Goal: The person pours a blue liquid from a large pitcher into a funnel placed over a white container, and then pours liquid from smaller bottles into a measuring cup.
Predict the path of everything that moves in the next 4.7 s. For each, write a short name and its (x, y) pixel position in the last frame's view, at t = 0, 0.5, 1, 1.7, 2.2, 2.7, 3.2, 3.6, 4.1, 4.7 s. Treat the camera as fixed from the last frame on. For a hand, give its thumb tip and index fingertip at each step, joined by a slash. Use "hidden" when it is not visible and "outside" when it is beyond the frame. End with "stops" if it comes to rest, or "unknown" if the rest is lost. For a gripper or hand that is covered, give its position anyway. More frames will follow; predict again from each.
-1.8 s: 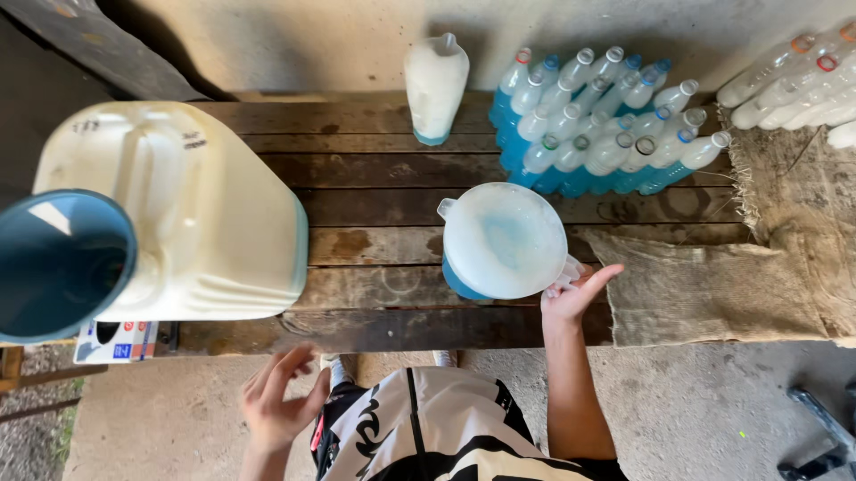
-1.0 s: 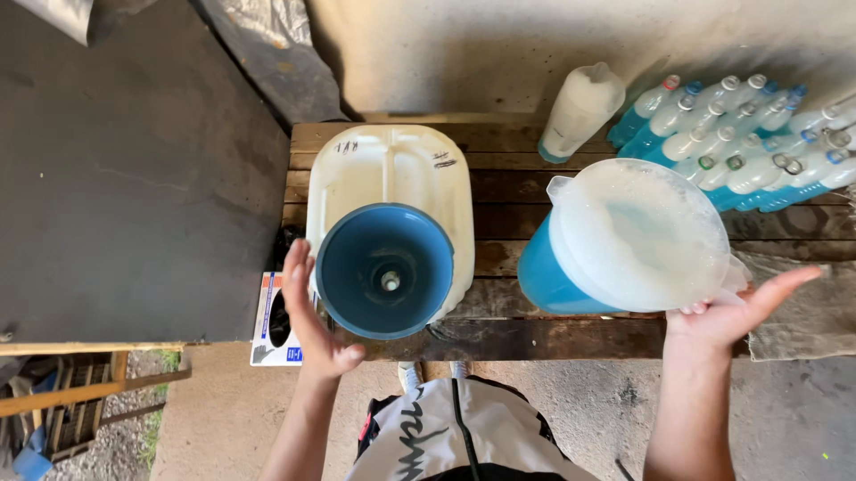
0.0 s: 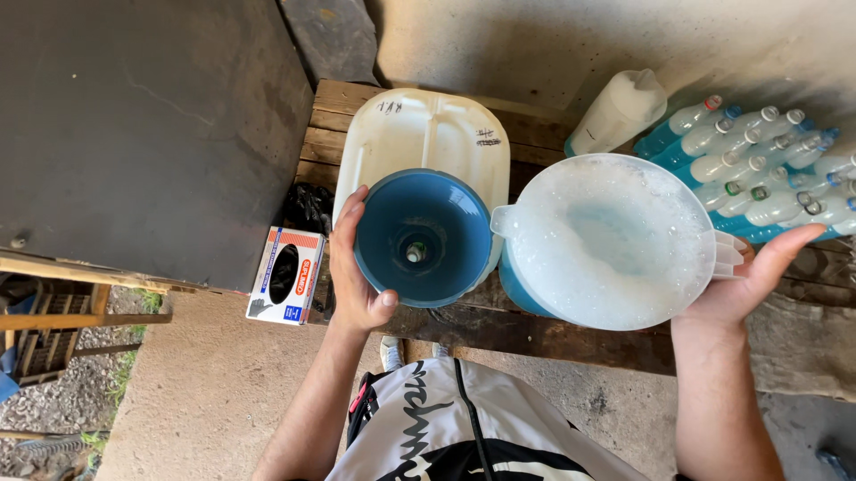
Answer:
large translucent plastic pitcher: (606, 243) (593, 231) (588, 226) (579, 225) (573, 223) stops
right hand: (807, 235)/(684, 206) (802, 194)/(737, 259) (793, 178)/(723, 244) (778, 164)/(721, 236) (770, 153)/(710, 232) (775, 145)/(711, 230) (783, 148)/(683, 219) (780, 138)/(677, 212) (775, 136)/(674, 197) (775, 140)/(674, 180)

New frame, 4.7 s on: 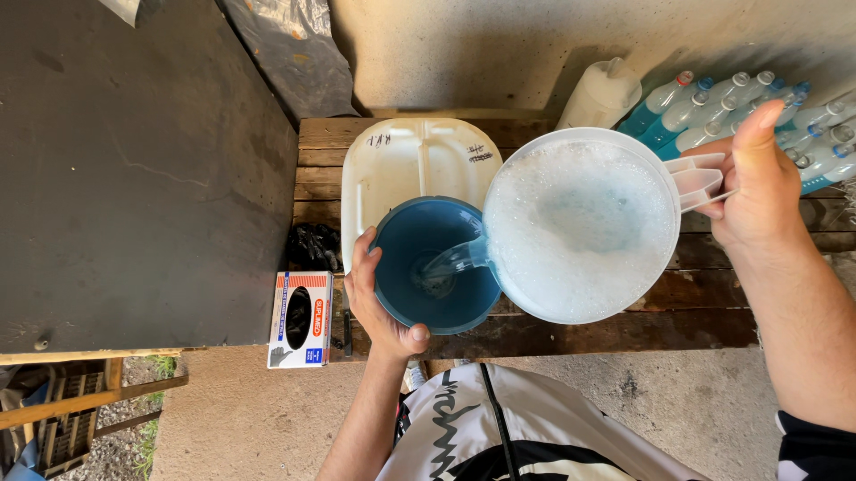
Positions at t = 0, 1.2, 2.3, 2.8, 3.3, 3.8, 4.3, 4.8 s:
large translucent plastic pitcher: (582, 226) (579, 220) (579, 219) (583, 218) (590, 216) stops
right hand: (774, 113)/(678, 164) (782, 89)/(712, 192) (792, 86)/(708, 186) (811, 81)/(688, 183) (839, 67)/(748, 181) (842, 60)/(753, 176) (814, 61)/(758, 171) (826, 62)/(759, 174)

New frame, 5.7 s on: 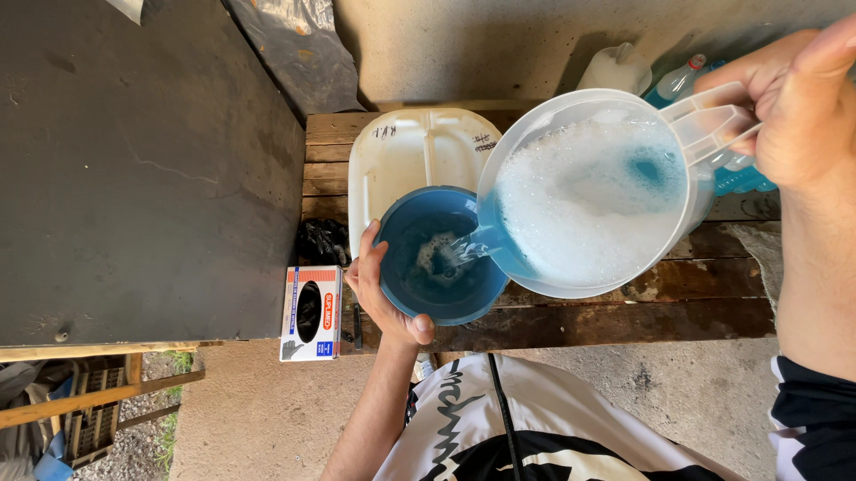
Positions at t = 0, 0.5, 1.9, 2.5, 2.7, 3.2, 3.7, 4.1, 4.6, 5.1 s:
large translucent plastic pitcher: (591, 194) (600, 188) (609, 186) (620, 195) (622, 193) (625, 188) (625, 188) (629, 189) (627, 189) (619, 188)
right hand: (846, 33)/(754, 147) outside/(777, 128) (829, 23)/(773, 114) (770, 49)/(774, 108) (781, 30)/(772, 106) (818, 23)/(783, 98) (806, 22)/(770, 112) (819, 20)/(776, 111) (818, 17)/(772, 111) (761, 18)/(746, 115)

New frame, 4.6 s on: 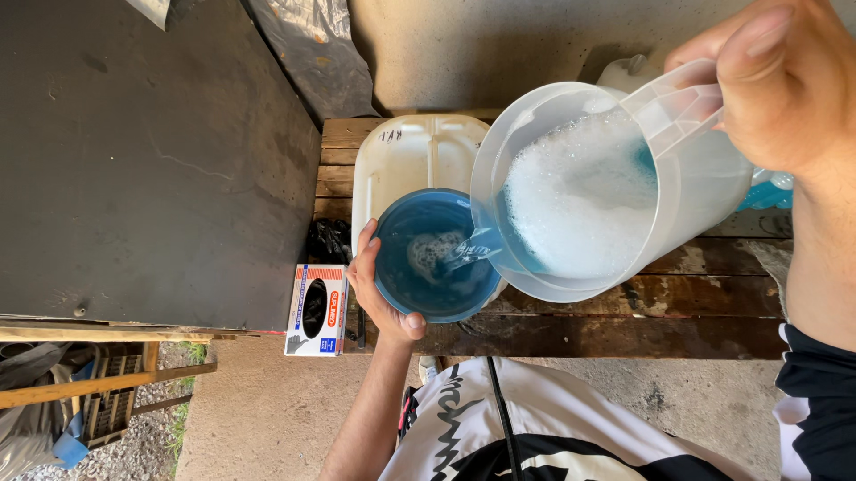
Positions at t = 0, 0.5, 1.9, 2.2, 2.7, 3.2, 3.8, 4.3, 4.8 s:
right hand: (756, 23)/(748, 117) (713, 24)/(725, 121) (702, 25)/(718, 123) (688, 31)/(702, 129) (678, 32)/(678, 125) (674, 35)/(710, 114) (667, 41)/(662, 84) (658, 37)/(691, 85) (651, 38)/(687, 87)

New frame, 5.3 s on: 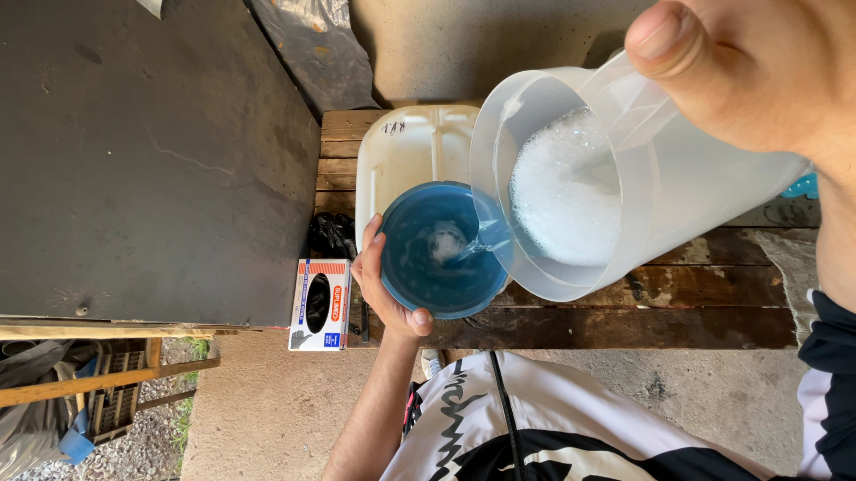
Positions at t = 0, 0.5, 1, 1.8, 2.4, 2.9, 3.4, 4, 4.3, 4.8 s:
large translucent plastic pitcher: (622, 178) (627, 178) (615, 182) (600, 185) (589, 196) (605, 197) (628, 225) (634, 236) (642, 224) (628, 228)
left hand: (424, 313)/(383, 237) (425, 313)/(383, 235) (423, 314)/(383, 236) (424, 313)/(382, 237) (423, 316)/(381, 237) (424, 315)/(380, 237) (427, 317)/(376, 237) (443, 326)/(375, 254) (434, 359)/(355, 316) (514, 358)/(516, 347)
right hand: (641, 38)/(741, 62) (624, 51)/(734, 65) (605, 54)/(728, 58) (567, 69)/(689, 86) (546, 98)/(673, 117) (765, 68)/(709, 107) outside/(773, 226) (701, 246)/(689, 256) (690, 254)/(686, 248) (665, 265)/(655, 272)

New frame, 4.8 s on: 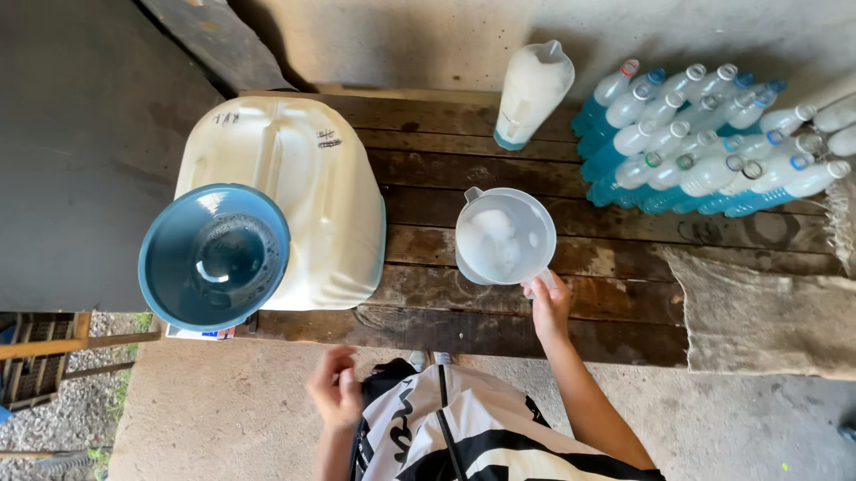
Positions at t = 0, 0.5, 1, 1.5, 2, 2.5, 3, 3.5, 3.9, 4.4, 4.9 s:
large translucent plastic pitcher: (506, 238) (543, 252) (565, 300) (547, 289) (549, 304) (556, 267) (484, 245) (325, 225) (299, 223) (271, 224) (264, 224)
left hand: (347, 366)/(358, 354) (416, 359)/(416, 344) (413, 382)/(415, 367) (414, 381)/(415, 367) (436, 373)/(434, 360) (408, 390)/(401, 363) (150, 387)/(98, 336) (151, 339)/(109, 233) (169, 338)/(112, 244) (162, 345)/(116, 245) (172, 339)/(114, 243)
right hand: (535, 279)/(529, 285) (616, 285)/(588, 283) (674, 326)/(625, 336) (663, 289)/(619, 299) (637, 252)/(619, 276) (671, 252)/(623, 254) (566, 274)/(577, 180) (389, 263)/(376, 137) (308, 242)/(297, 124) (243, 240)/(244, 131) (226, 245)/(226, 135)

